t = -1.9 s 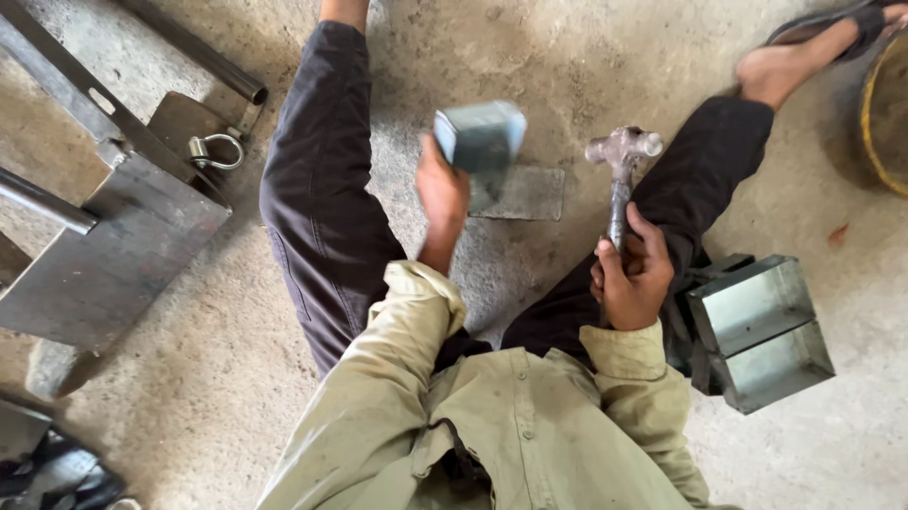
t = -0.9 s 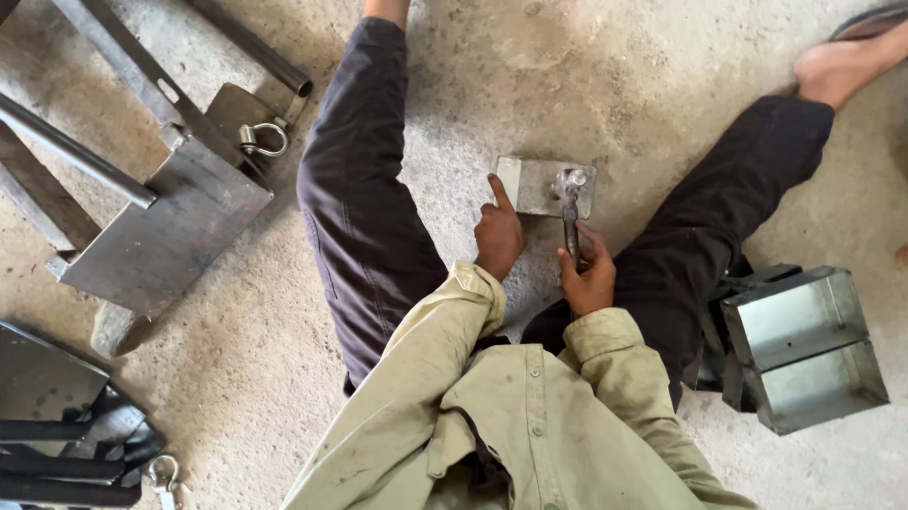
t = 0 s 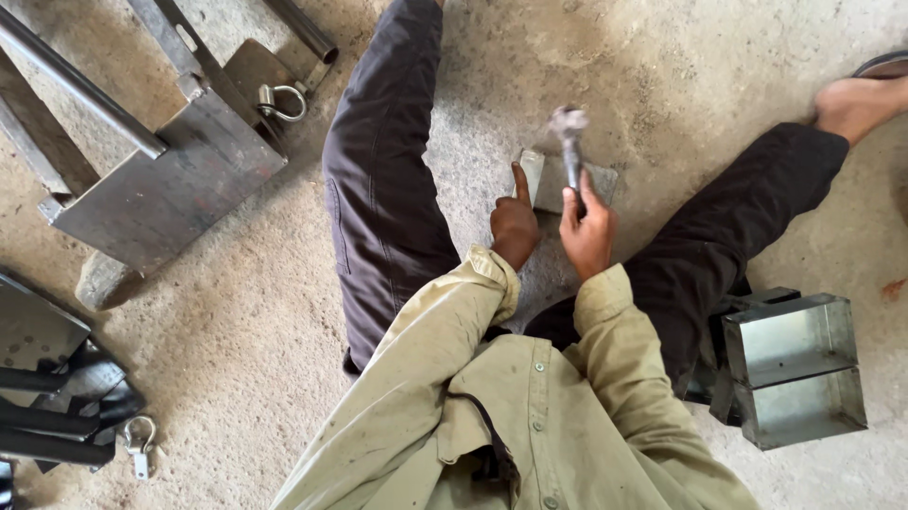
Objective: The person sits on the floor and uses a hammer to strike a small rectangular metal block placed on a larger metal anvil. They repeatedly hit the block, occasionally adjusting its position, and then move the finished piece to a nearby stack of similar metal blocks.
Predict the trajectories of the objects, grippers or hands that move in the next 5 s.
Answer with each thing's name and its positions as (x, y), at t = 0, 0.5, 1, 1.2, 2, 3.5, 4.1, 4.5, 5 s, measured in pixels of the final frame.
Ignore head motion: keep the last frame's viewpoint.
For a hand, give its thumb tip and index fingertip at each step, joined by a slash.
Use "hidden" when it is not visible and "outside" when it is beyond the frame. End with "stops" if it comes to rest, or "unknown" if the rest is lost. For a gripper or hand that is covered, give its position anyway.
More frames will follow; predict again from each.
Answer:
ball-peen hammer: (572, 159) (566, 166) (575, 171) (583, 189) (632, 219) (615, 234) (608, 226) (612, 221) (607, 213)
left hand: (534, 231)/(506, 165) (527, 227)/(510, 162) (530, 221)/(509, 156) (538, 228)/(507, 167) (536, 166)/(554, 149) (532, 143)/(551, 128) (552, 168)/(576, 130) (544, 174)/(561, 133) (564, 216)/(548, 202)
right hand: (567, 196)/(581, 172) (565, 193)/(579, 172) (571, 201)/(583, 182) (578, 216)/(588, 196) (620, 244)/(632, 226) (604, 265)/(620, 241) (596, 259)/(613, 233) (595, 246)/(621, 215) (591, 246)/(617, 214)

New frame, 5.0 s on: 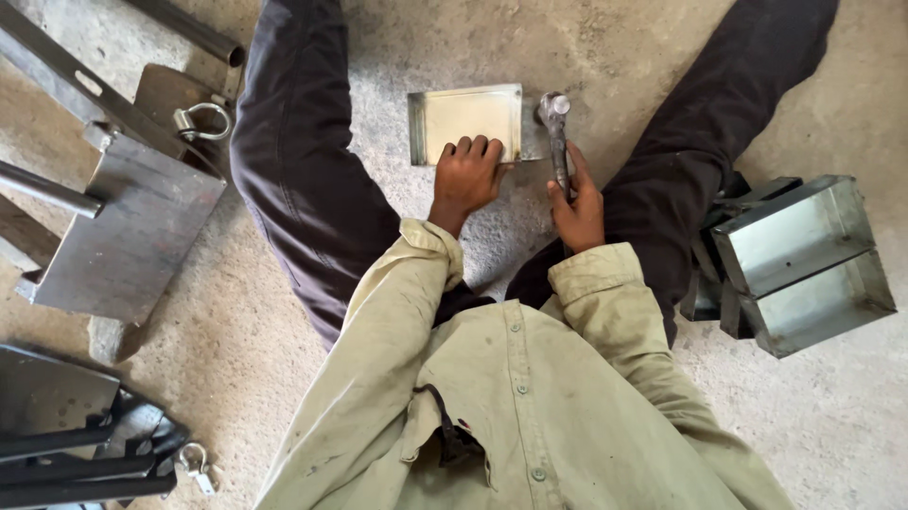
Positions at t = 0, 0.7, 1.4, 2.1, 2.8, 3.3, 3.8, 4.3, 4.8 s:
ball-peen hammer: (558, 146) (563, 194) (621, 245) (530, 206) (567, 167) (571, 170) (570, 173) (584, 170) (647, 170)
rectangular sheet-metal tray: (465, 125) (474, 145) (543, 109) (548, 107) (462, 134) (454, 142) (433, 156) (451, 185) (554, 227)
left hand: (512, 160)/(493, 150) (517, 103)/(498, 132) (493, 113)/(502, 104) (499, 119)/(508, 111) (500, 139)/(501, 123) (460, 120)/(480, 58) (455, 134)/(418, 118) (440, 176)/(442, 186) (562, 223)/(555, 215)
right hand: (547, 185)/(569, 144) (556, 235)/(576, 198) (572, 282)/(598, 256) (532, 247)/(544, 219) (551, 199)/(571, 173) (557, 201)/(573, 180) (556, 202)/(573, 181) (567, 198)/(588, 175) (621, 199)/(648, 182)

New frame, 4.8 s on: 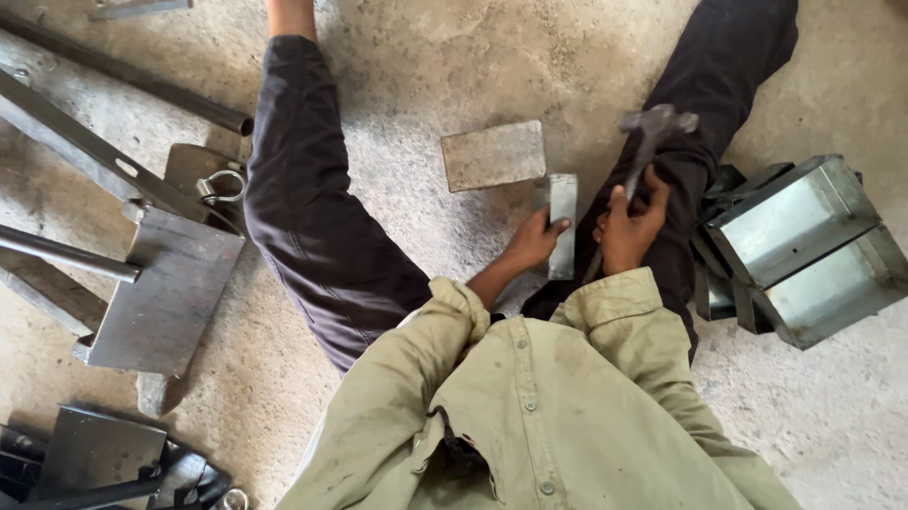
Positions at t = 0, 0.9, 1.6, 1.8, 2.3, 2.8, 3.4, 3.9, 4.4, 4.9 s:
ball-peen hammer: (640, 159) (621, 152) (583, 156) (584, 150) (582, 149) (536, 135) (530, 136) (513, 146) (587, 150) (603, 165)
rectangular sheet-metal tray: (560, 227) (563, 164) (556, 160) (552, 155) (537, 153) (537, 158) (539, 158) (535, 159) (535, 163) (543, 160)
left hand: (567, 222)/(561, 215) (561, 186)/(558, 196) (557, 179)/(550, 184) (550, 176)/(545, 180) (537, 177)/(532, 191) (540, 179)/(537, 187) (540, 174)/(533, 176) (544, 174)/(541, 189) (539, 178)/(539, 192) (553, 192)/(548, 185)
right hand: (618, 191)/(644, 170) (607, 190)/(632, 167) (581, 196)/(600, 170) (583, 194)/(603, 168) (583, 192)/(602, 166) (556, 178)/(568, 151) (550, 176)/(559, 152) (541, 186)/(545, 163) (587, 185)/(604, 166) (611, 164)/(621, 153)

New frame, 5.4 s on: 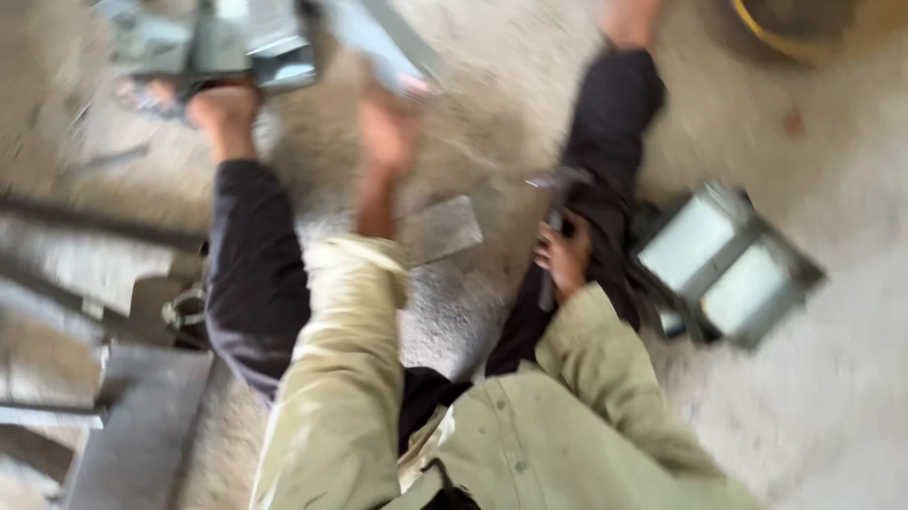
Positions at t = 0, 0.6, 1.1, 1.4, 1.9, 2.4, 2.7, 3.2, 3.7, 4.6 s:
ball-peen hammer: (556, 217) (501, 229) (484, 209) (515, 240) (515, 240) (490, 192) (495, 214) (467, 203) (481, 194) (469, 187)
rectangular sheet-metal tray: (692, 244) (692, 244) (692, 244) (692, 244) (677, 176) (423, 230) (424, 226) (434, 225) (435, 223) (420, 192)
left hand: (398, 94)/(389, 65) (451, 296)/(435, 263) (433, 245)/(413, 194) (457, 138)/(443, 99) (444, 167)/(441, 166) (422, 196)/(417, 176) (431, 184)/(432, 178) (434, 186)/(424, 157) (443, 183)/(444, 163) (451, 172)/(451, 169)
right hand: (545, 224)/(561, 211) (490, 231)/(492, 206) (484, 215)/(480, 193) (560, 208)/(564, 198) (643, 193)/(665, 173) (515, 200)/(519, 186) (508, 223)/(510, 207) (490, 222)/(499, 189) (502, 216)/(508, 187) (499, 208)/(505, 172)

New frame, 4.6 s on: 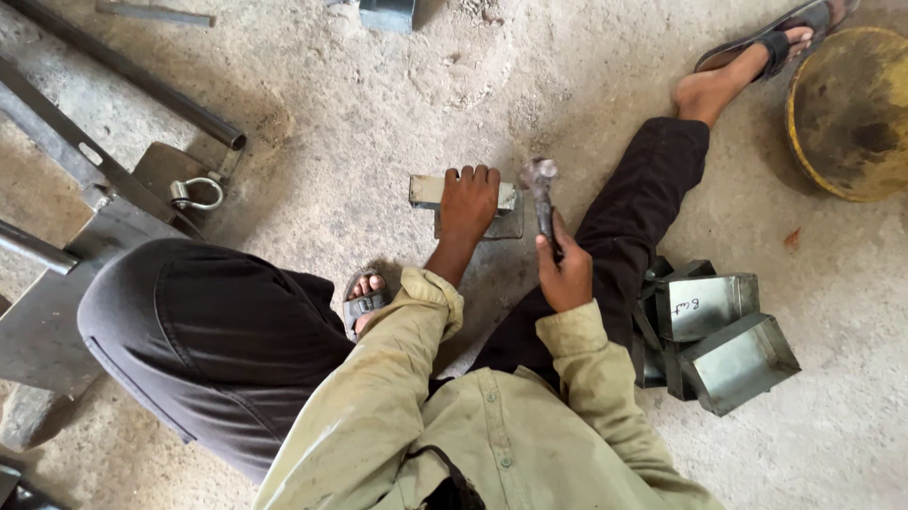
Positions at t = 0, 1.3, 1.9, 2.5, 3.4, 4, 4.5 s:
ball-peen hammer: (543, 207) (534, 239) (566, 218) (561, 231) (530, 227) (614, 229) (572, 228)
left hand: (490, 187)/(490, 184) (497, 217)/(478, 212) (507, 178)/(486, 200) (502, 197)/(483, 197) (472, 233)/(474, 215) (505, 173)/(487, 192) (505, 175)/(484, 199)
right hand: (539, 236)/(554, 206) (522, 265)/(554, 237) (550, 249)/(564, 222) (550, 268)/(562, 245) (532, 262)/(542, 236) (595, 272)/(624, 245) (560, 266)/(574, 239)

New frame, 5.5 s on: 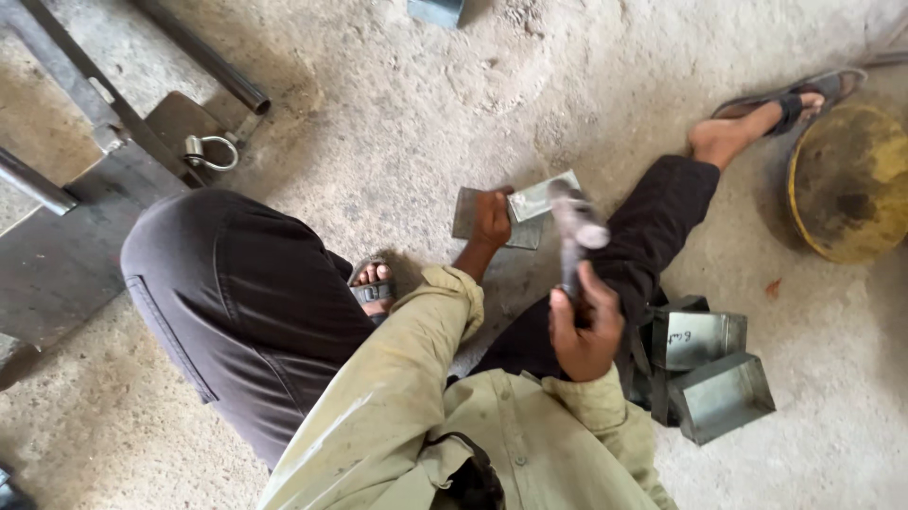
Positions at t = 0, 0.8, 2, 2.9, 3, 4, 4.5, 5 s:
ball-peen hammer: (570, 255) (560, 247) (563, 246) (603, 221) (614, 217) (575, 245) (555, 251) (604, 243)
rectangular sheet-metal tray: (539, 198) (539, 201) (460, 221) (492, 202) (492, 200) (489, 209) (487, 195) (495, 208)
left hand: (500, 193)/(511, 191) (510, 188)/(517, 187) (482, 200)/(503, 191) (519, 198)/(523, 189) (518, 206)/(522, 191) (516, 190)/(518, 183) (517, 224)/(511, 214) (542, 189)/(517, 206)
right hand: (560, 293)/(582, 263) (553, 283)/(566, 253) (550, 273)/(564, 255) (581, 255)/(600, 236) (590, 249)/(611, 227) (563, 267)/(573, 252) (547, 272)/(560, 254) (585, 277)/(607, 258)

